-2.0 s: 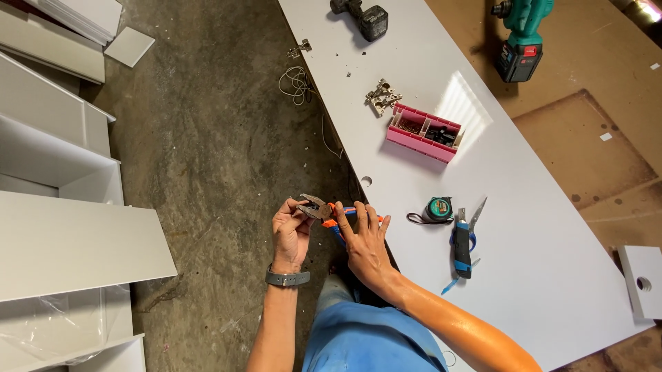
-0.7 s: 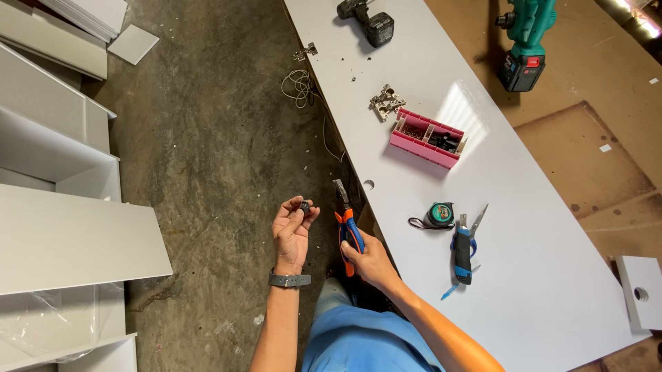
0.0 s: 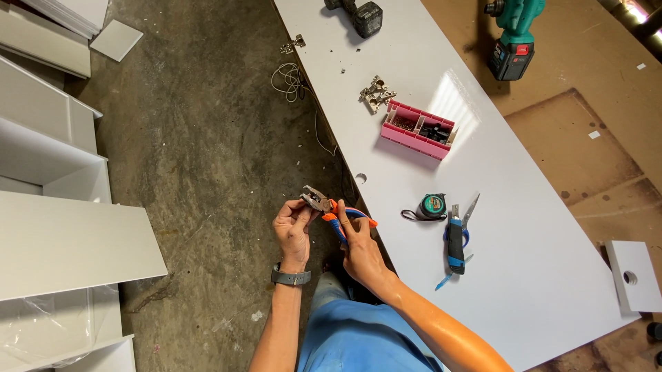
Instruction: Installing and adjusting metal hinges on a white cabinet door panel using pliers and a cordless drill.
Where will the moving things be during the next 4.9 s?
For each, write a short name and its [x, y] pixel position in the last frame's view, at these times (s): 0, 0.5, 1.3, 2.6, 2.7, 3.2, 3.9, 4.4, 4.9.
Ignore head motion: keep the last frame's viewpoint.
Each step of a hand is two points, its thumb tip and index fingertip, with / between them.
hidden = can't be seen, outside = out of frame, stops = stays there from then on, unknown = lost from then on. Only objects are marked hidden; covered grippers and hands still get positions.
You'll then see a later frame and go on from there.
orange and blue pliers: [332, 211] [333, 211] [328, 216] [328, 226] [332, 225] [333, 226] [332, 230] [330, 235] [332, 237]
small black plastic piece: [311, 199] [312, 201] [307, 202] [310, 208] [315, 206] [314, 214] [310, 214] [308, 215] [306, 219]
left hand: [306, 205]/[306, 201] [307, 207]/[306, 205] [304, 211]/[303, 199] [313, 210]/[313, 203] [316, 211]/[318, 203] [314, 215]/[317, 212] [307, 215]/[310, 208] [303, 215]/[308, 207] [291, 198]/[313, 209]
right hand: [342, 245]/[340, 201] [352, 250]/[340, 202] [335, 257]/[339, 207] [345, 262]/[333, 216] [349, 263]/[337, 216] [339, 252]/[342, 219] [340, 258]/[338, 223] [337, 268]/[338, 226] [349, 269]/[348, 236]

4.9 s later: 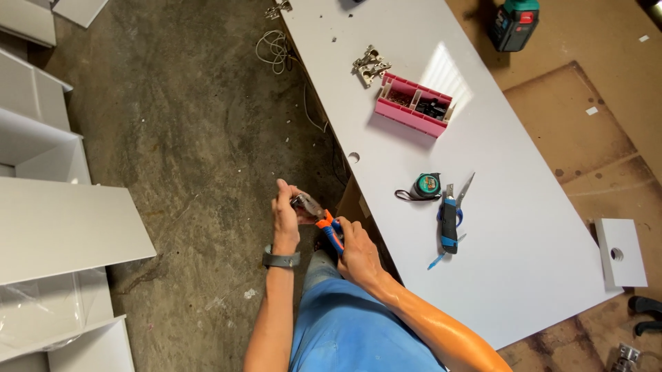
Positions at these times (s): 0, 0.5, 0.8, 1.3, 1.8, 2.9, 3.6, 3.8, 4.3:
orange and blue pliers: [325, 220] [320, 230] [343, 214] [376, 180] [370, 169] stops
small black plastic piece: [296, 202] [292, 202] [290, 207] [303, 205] [328, 196] [362, 159] stops
blue and black utility knife: [449, 221] [449, 221] [449, 221] [449, 221] [449, 221] [376, 170] stops
left hand: [279, 180]/[302, 190] [268, 178]/[296, 204] [271, 186]/[294, 207] [296, 198]/[303, 200] [319, 188]/[334, 191] [366, 160]/[364, 159] stops
right hand: [343, 250]/[340, 217] [333, 268]/[322, 241] [338, 254]/[328, 229] [364, 207]/[393, 185] [387, 203]/[409, 187] [373, 186]/[371, 193] [370, 180]/[373, 183] [369, 181]/[373, 184] [367, 188]/[373, 192]

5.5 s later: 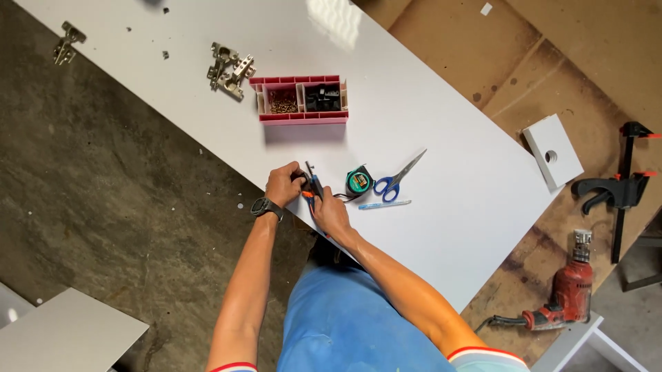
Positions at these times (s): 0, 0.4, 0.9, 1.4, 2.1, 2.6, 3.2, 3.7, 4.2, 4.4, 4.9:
blue and black utility knife: [317, 187] [316, 194] [315, 196] [319, 193] [316, 195] [315, 195] [314, 196] [312, 189] [316, 199] stops
right hand: [315, 197]/[323, 199] [316, 204]/[323, 204] [317, 207]/[324, 204] [318, 203]/[326, 203] [316, 206]/[324, 199] [316, 207]/[323, 202] [317, 209]/[325, 199] [315, 201]/[323, 197] [319, 211]/[325, 201] stops

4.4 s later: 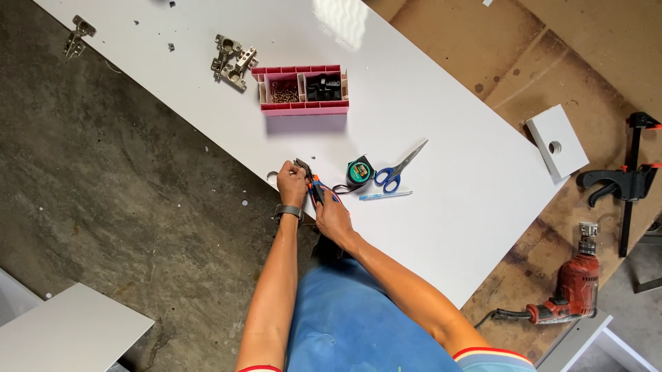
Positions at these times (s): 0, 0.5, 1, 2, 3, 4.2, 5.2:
blue and black utility knife: [318, 192] [320, 193] [319, 195] [319, 193] [406, 220] stops
left hand: [303, 169]/[300, 174] [304, 169]/[301, 175] [305, 169]/[302, 175] [306, 172]/[302, 178] [275, 180]/[276, 174] [277, 182]/[281, 179] [279, 177]/[251, 151]
right hand: [318, 204]/[325, 196] [320, 203]/[323, 198] [318, 206]/[322, 196] [318, 204]/[325, 199] [408, 220]/[413, 221] stops

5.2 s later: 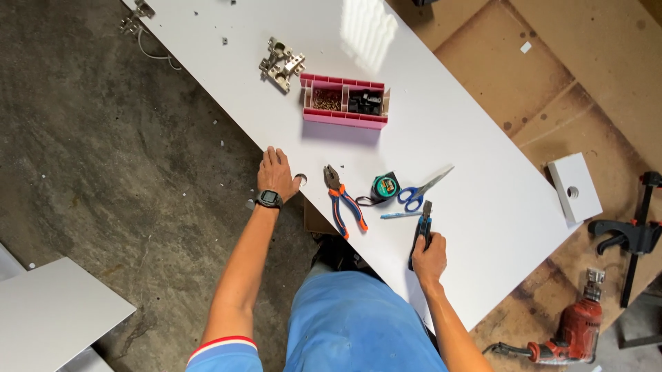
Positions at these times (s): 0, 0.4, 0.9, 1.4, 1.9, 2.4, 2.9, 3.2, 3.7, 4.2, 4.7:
orange and blue pliers: [339, 195] [339, 195] [339, 195] [338, 194] [318, 212] [291, 206] [305, 208] [304, 203] [310, 201] [324, 215] [327, 210]
left hand: [297, 177]/[275, 147] [293, 176]/[282, 151] [294, 173]/[278, 148] [287, 177]/[283, 154] [289, 186]/[294, 156] [277, 171]/[297, 155] [279, 172]/[298, 157] [281, 173]/[298, 156] [283, 170]/[299, 154] [286, 169]/[296, 151] [293, 158]/[273, 151]
right hand: [419, 238]/[425, 240] [421, 236]/[426, 238] [428, 227]/[434, 230] [330, 227]/[362, 194] [322, 224]/[323, 222] [275, 207]/[301, 195] [295, 210]/[304, 210] [296, 206]/[302, 203] [312, 203]/[308, 215] [334, 249]/[338, 208] [344, 239]/[331, 202]

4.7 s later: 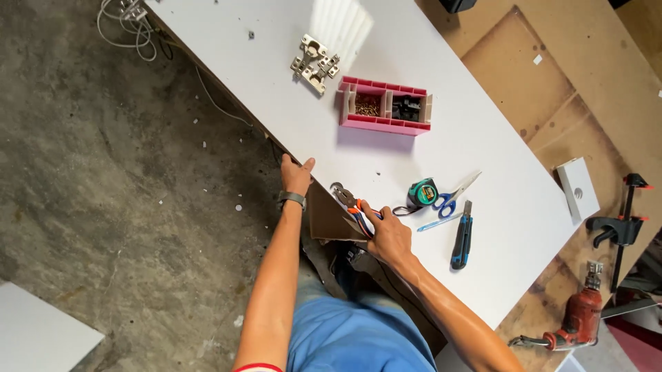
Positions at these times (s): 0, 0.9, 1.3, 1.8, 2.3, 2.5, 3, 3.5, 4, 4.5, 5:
orange and blue pliers: [356, 209] [349, 204] [351, 203] [378, 178] [376, 165] [383, 171] stops
metal cabinet hinge: [322, 72] [322, 72] [322, 72] [322, 72] [311, 63] [333, 135] [340, 239] [339, 193] [333, 190] [327, 191] [333, 192]
left hand: [313, 157]/[286, 150] [305, 154]/[285, 150] [302, 158]/[283, 154] [309, 125]/[298, 94] [308, 79]/[299, 75] [318, 150]/[314, 142] [329, 248]/[321, 241] [329, 190]/[329, 192] [325, 191]/[315, 186] [322, 175]/[313, 197] [324, 176]/[311, 196]
right hand: [376, 238]/[362, 201] [371, 233]/[356, 193] [373, 231]/[358, 192] [357, 199]/[396, 181] [355, 180]/[384, 163] [356, 156]/[342, 158] [339, 233]/[338, 235] [354, 228]/[346, 231] [346, 196]/[352, 201] [329, 189]/[348, 198] [333, 189]/[348, 197]

